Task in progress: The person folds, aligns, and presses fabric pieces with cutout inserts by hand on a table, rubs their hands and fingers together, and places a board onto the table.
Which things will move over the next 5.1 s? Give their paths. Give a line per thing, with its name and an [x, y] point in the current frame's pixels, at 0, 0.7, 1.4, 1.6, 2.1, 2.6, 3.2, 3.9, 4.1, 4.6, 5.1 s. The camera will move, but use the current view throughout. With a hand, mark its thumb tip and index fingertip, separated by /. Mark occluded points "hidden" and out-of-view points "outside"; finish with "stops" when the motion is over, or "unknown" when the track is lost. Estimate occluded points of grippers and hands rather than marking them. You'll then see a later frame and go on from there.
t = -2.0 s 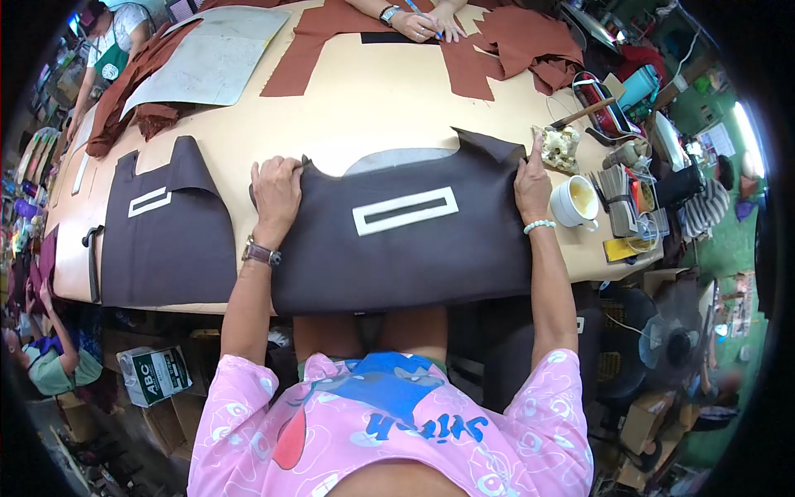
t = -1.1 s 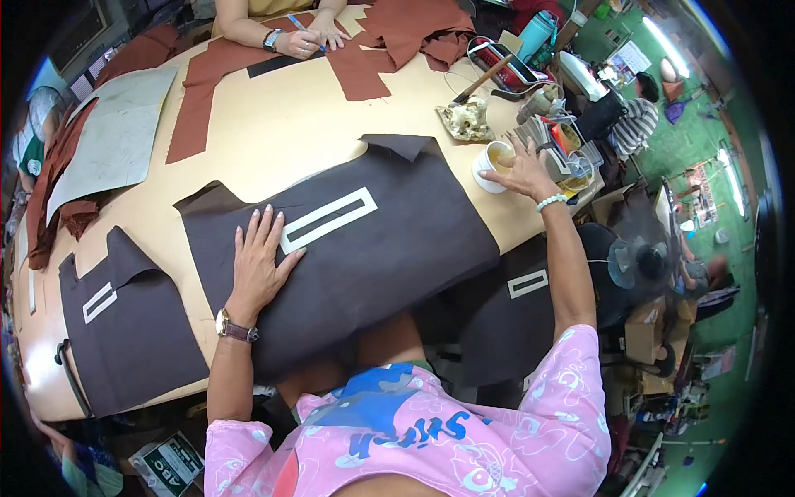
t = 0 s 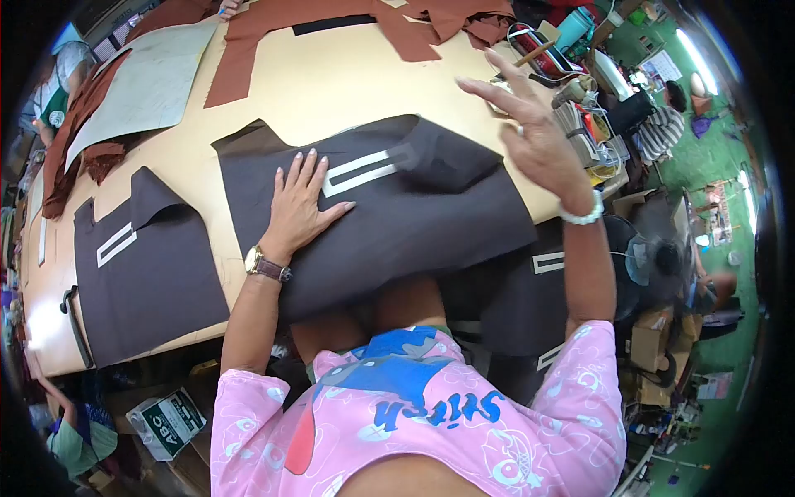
dark brown fabric panel with cutout insert: [375, 216] [375, 216] [375, 216] [375, 216] [375, 216] [366, 216] [375, 215] [432, 233] [489, 295] [564, 404] [552, 325]
right hand: [508, 120]/[466, 84] [435, 173]/[405, 152] [426, 168]/[419, 144] [428, 166]/[409, 136] [398, 180]/[372, 152] [349, 196]/[319, 171] [463, 120]/[494, 95] [545, 167]/[578, 152] [600, 279]/[626, 273] [640, 374]/[658, 372] [610, 284]/[627, 275]

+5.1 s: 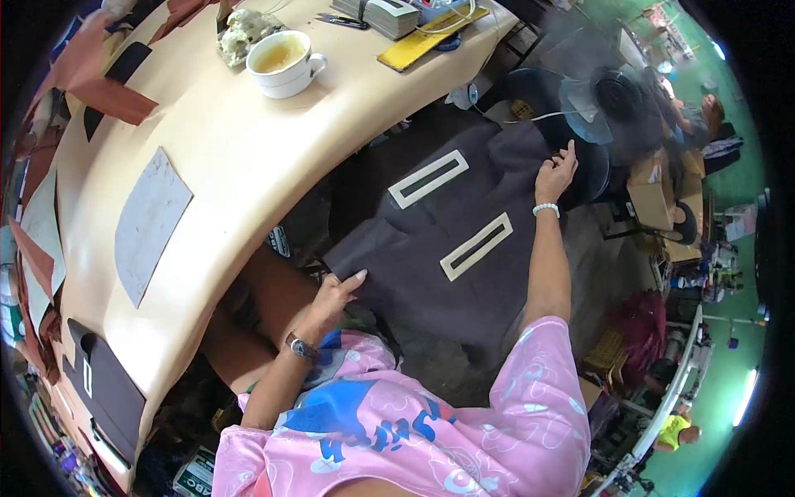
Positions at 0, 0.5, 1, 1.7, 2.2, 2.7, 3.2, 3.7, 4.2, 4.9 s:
dark brown fabric panel with cutout insert: [106, 388] [106, 388] [106, 388] [102, 395] [101, 393] [98, 391] [103, 385] [107, 380] [122, 371] [148, 301]
left hand: [362, 269]/[368, 268] [334, 258]/[328, 256] [134, 324]/[121, 312] [92, 338]/[94, 339] [73, 356]/[81, 348] [74, 332]/[81, 338] [92, 332]/[101, 333] [97, 339]/[82, 333] [96, 410]/[96, 422] [79, 374]/[68, 374]
right hand: [550, 162]/[570, 141] [519, 147]/[548, 136] [188, 248]/[152, 205] [139, 314]/[112, 286] [136, 315]/[112, 287] [135, 316]/[111, 289] [85, 352]/[60, 322] [96, 313]/[75, 277] [88, 304]/[74, 272] [150, 202]/[145, 155]

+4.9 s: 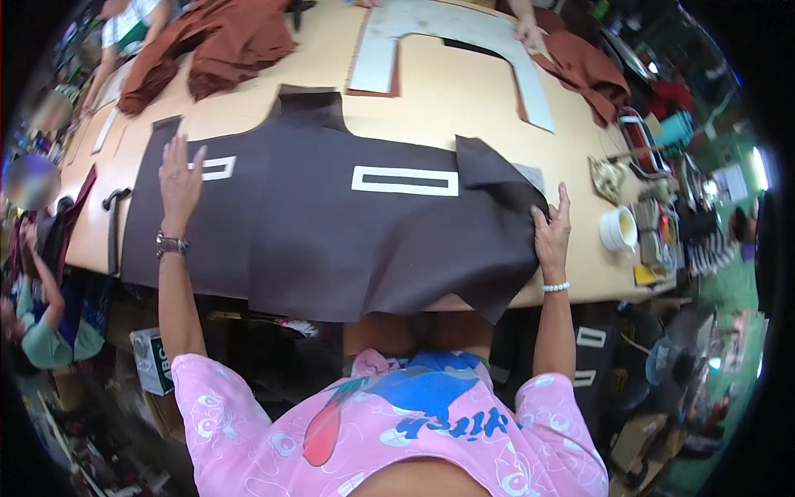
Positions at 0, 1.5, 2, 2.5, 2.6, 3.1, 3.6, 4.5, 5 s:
dark brown fabric panel with cutout insert: [391, 221] [467, 240] stops
left hand: [204, 156]/[186, 136] [443, 211]/[447, 188] [444, 211]/[447, 188] [445, 213]/[444, 186] [444, 214]/[444, 187] [445, 215]/[442, 187] [445, 215]/[441, 185] [429, 180]/[434, 154] [403, 222]/[387, 193]
right hand: [535, 209]/[560, 184] [604, 230]/[620, 233] [640, 240]/[637, 238] [584, 224]/[564, 207] [556, 225]/[535, 206] [527, 220]/[526, 195] [528, 220]/[529, 190] [487, 221]/[481, 186] [457, 220]/[444, 186]

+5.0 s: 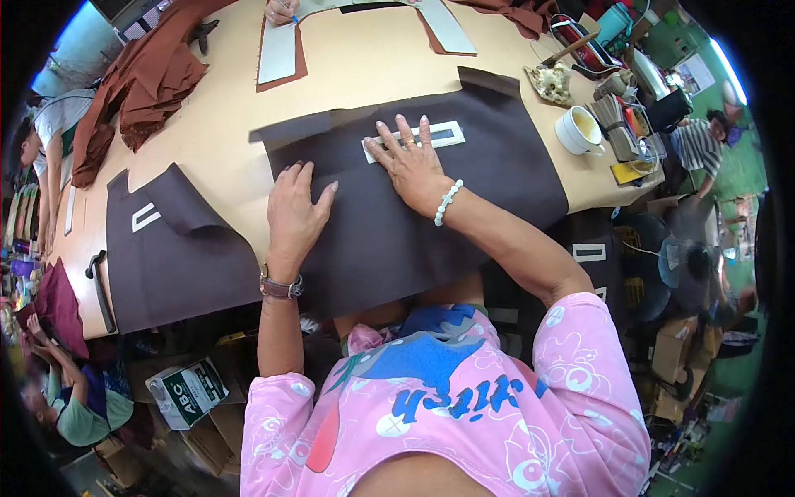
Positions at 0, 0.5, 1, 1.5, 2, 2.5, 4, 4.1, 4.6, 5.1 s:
dark brown fabric panel with cutout insert: [414, 186] [407, 190] [412, 182] [426, 158] [533, 279] [584, 390] [590, 344] stops
dark brown fabric panel with cutout insert: [170, 251] [170, 251] [170, 251] [170, 251] [170, 251] [170, 251] [170, 251] [170, 251] [156, 256] [309, 204]
left hand: [330, 186]/[308, 164] [310, 173]/[288, 159] [288, 142]/[278, 117] [260, 111]/[260, 80] [480, 265]/[505, 213] [557, 370]/[587, 348] [254, 235]/[197, 234] [244, 232]/[193, 227] [248, 239]/[237, 229] [426, 237]/[410, 197]
right hand: [392, 167]/[367, 139] [437, 142]/[405, 124] [505, 109]/[528, 87] [515, 100]/[541, 82] [628, 291]/[634, 287] [662, 372]/[681, 369] [411, 235]/[418, 194] [341, 230]/[335, 176] [219, 175]/[204, 130] [427, 110]/[443, 68]

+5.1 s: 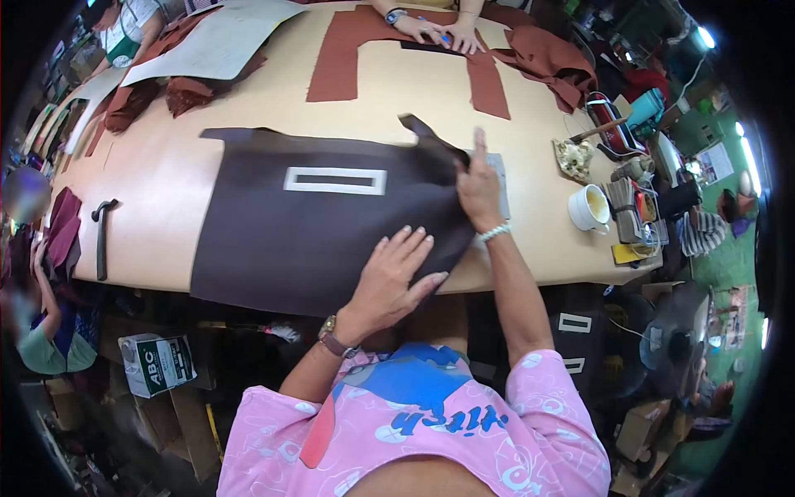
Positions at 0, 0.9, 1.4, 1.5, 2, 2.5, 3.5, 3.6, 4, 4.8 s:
dark brown fabric panel with cutout insert: [333, 221] [437, 228] stops
left hand: [434, 277]/[428, 239] [389, 218]/[378, 180] [408, 204]/[397, 166] stops
right hand: [459, 162]/[482, 128] [534, 167]/[552, 140] [534, 165]/[552, 138] [537, 166]/[554, 138] [586, 216]/[599, 209] [606, 188]/[610, 194] [497, 208]/[488, 180] [495, 206]/[492, 178] [491, 208]/[497, 184] [478, 208]/[471, 175]

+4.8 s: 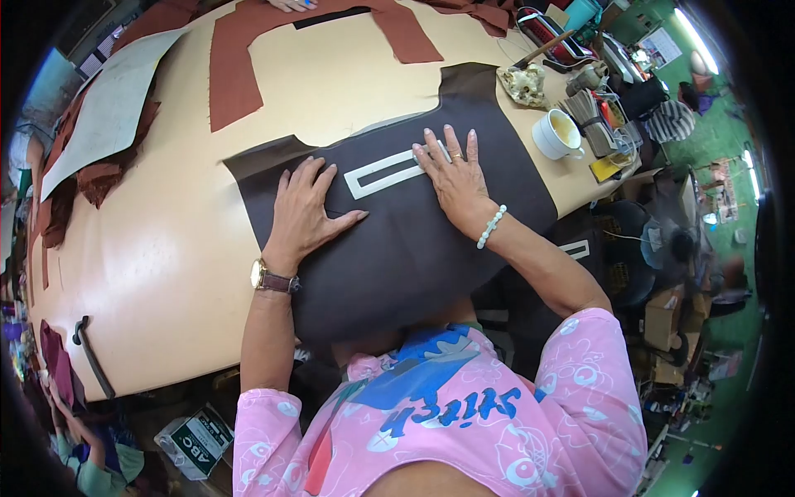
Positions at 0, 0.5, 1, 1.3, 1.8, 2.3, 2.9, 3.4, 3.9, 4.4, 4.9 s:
dark brown fabric panel with cutout insert: [406, 211] [406, 211] [406, 211] [406, 211] [406, 211] [406, 211] [406, 207] [392, 214] [183, 312] [175, 317] [160, 310]
left hand: [357, 212]/[330, 167] [356, 217]/[328, 160] [343, 232]/[297, 151] unknown
right hand: [438, 178]/[419, 144] [392, 196]/[370, 161] [377, 211]/[342, 188] [437, 179]/[415, 148] [439, 183]/[412, 155] [371, 214]/[343, 185] [482, 120]/[497, 98] [484, 101]/[495, 72] [236, 207]/[216, 150] [202, 209]/[190, 159] [196, 187]/[176, 141]

